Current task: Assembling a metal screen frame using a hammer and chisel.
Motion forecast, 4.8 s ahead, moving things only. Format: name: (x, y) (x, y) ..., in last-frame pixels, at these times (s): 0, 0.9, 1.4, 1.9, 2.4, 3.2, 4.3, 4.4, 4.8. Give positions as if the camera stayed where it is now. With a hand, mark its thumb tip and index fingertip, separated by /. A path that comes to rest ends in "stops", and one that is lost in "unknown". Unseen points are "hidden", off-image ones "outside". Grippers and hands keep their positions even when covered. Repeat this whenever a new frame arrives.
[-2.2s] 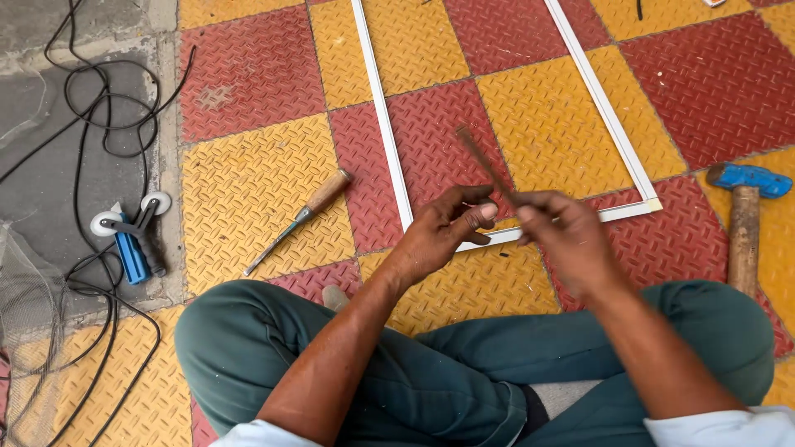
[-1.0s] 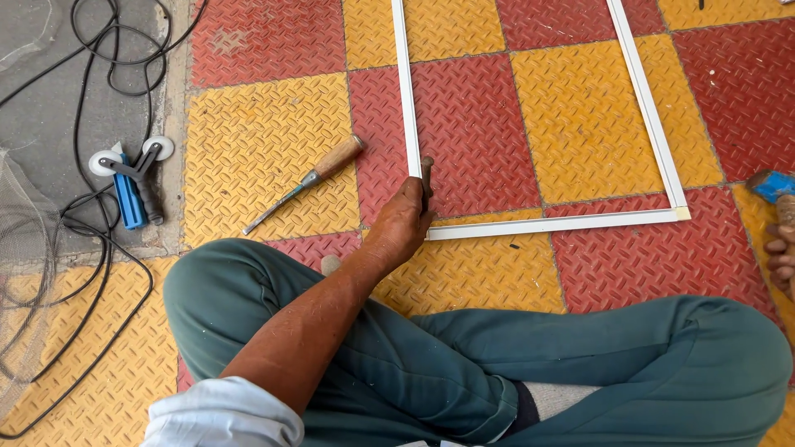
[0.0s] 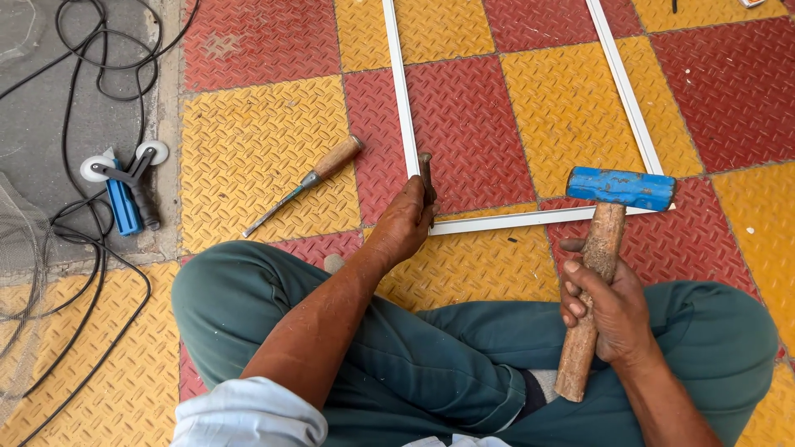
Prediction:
blue-headed hammer with wooden handle: (601, 248) (565, 231) (501, 218) (504, 222) (538, 253) (521, 241) (481, 185) (470, 193) (501, 229)
small dark metal punch: (426, 181) (441, 209) (429, 197) (418, 185) (406, 173) (415, 188) (419, 194) (418, 198) (413, 182)
left hand: (436, 207)/(427, 199) (439, 224)/(438, 214) (436, 224)/(438, 212) (436, 224)/(436, 213) (420, 195)/(408, 191) (422, 206)/(414, 196) (427, 210)/(420, 200) (427, 210)/(420, 200) (427, 200)/(414, 191)
right hand: (571, 266)/(566, 245) (545, 264)/(544, 242) (507, 264)/(495, 187) (506, 261)/(502, 184) (522, 274)/(541, 214) (510, 271)/(530, 209) (478, 233)/(472, 154) (477, 230)/(471, 154) (491, 260)/(497, 192)

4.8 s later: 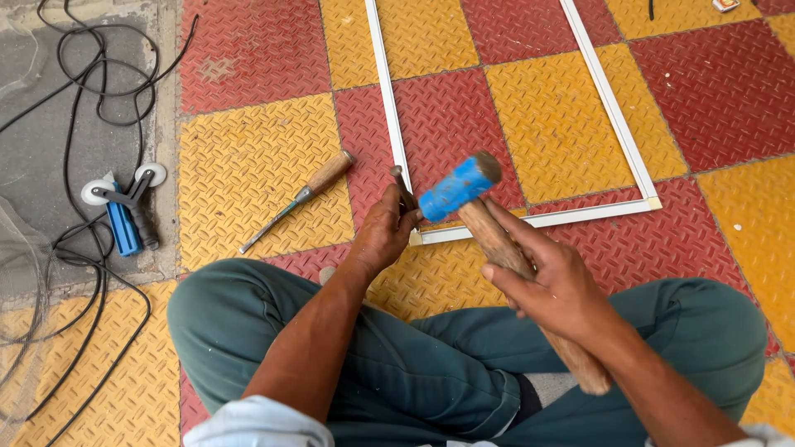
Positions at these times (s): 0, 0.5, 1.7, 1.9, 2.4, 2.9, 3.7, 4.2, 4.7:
blue-headed hammer with wooden handle: (494, 242) (654, 278) (778, 256) outside outside outside (780, 252) (775, 241) outside
small dark metal punch: (405, 194) (481, 182) (667, 169) (680, 182) (691, 187) (678, 189) (694, 154) (689, 155) (693, 172)
left hand: (419, 210)/(406, 202) (498, 205)/(484, 199) (672, 191)/(672, 181) (674, 201)/(674, 186) (688, 199)/(686, 186) (675, 203)/(673, 190) (695, 179)/(678, 170) (689, 181)/(673, 172) (688, 192)/(705, 164)
right hand: (486, 270)/(488, 203) (642, 277)/(652, 242) (757, 274)/(784, 250) (783, 267)/outside outside outside (761, 255)/outside (754, 245)/outside (791, 243)/outside

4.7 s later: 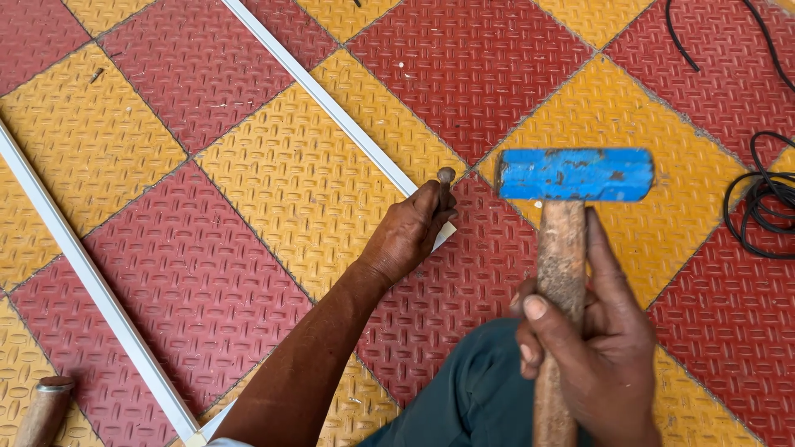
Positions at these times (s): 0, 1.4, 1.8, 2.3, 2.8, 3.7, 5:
blue-headed hammer with wooden handle: (563, 255) hidden (562, 296) (647, 386) outside outside outside
small dark metal punch: (445, 194) (456, 199) (452, 190) (347, 265) (605, 310) hidden hidden
white rectangular screen frame: (184, 161) (184, 161) (184, 161) (184, 161) (184, 161) (37, 125) (225, 212)
left hand: (453, 217)/(450, 181) (456, 220)/(449, 209) (450, 214)/(447, 203) (377, 286)/(368, 295) (608, 424)/(591, 376) (174, 385)/(148, 383) unknown
right hand: (536, 302)/(587, 217) (548, 261)/(572, 165) (557, 279)/(565, 184) (610, 332)/(604, 295) (605, 276)/(570, 272) (477, 203)/(493, 178) (578, 297)/(580, 256)

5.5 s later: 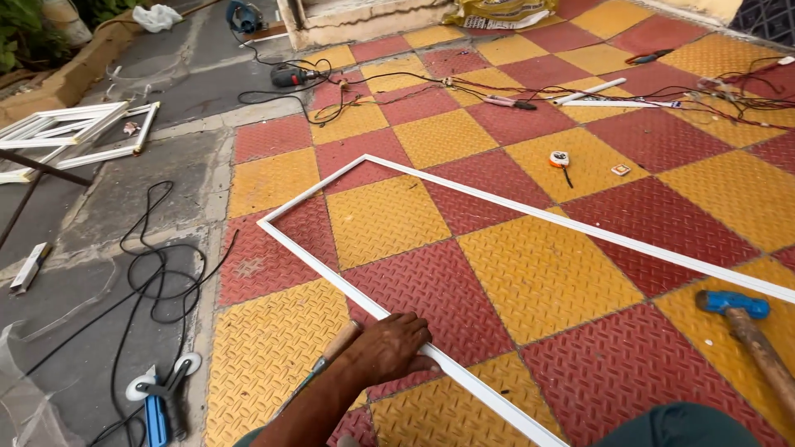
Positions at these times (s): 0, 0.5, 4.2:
white rectangular screen frame: (547, 317) (491, 260) (447, 243)
left hand: (431, 372)/(421, 345) (500, 318)/(469, 302) unknown

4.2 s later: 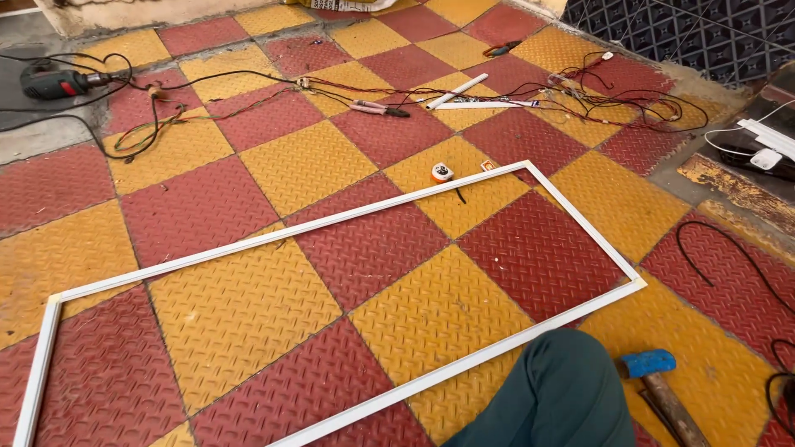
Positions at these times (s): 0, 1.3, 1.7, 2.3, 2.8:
white and orange tape measure: (441, 173) (441, 173) (434, 161) (364, 242) outside
small matchbox: (488, 165) (473, 154) (460, 153) outside hidden

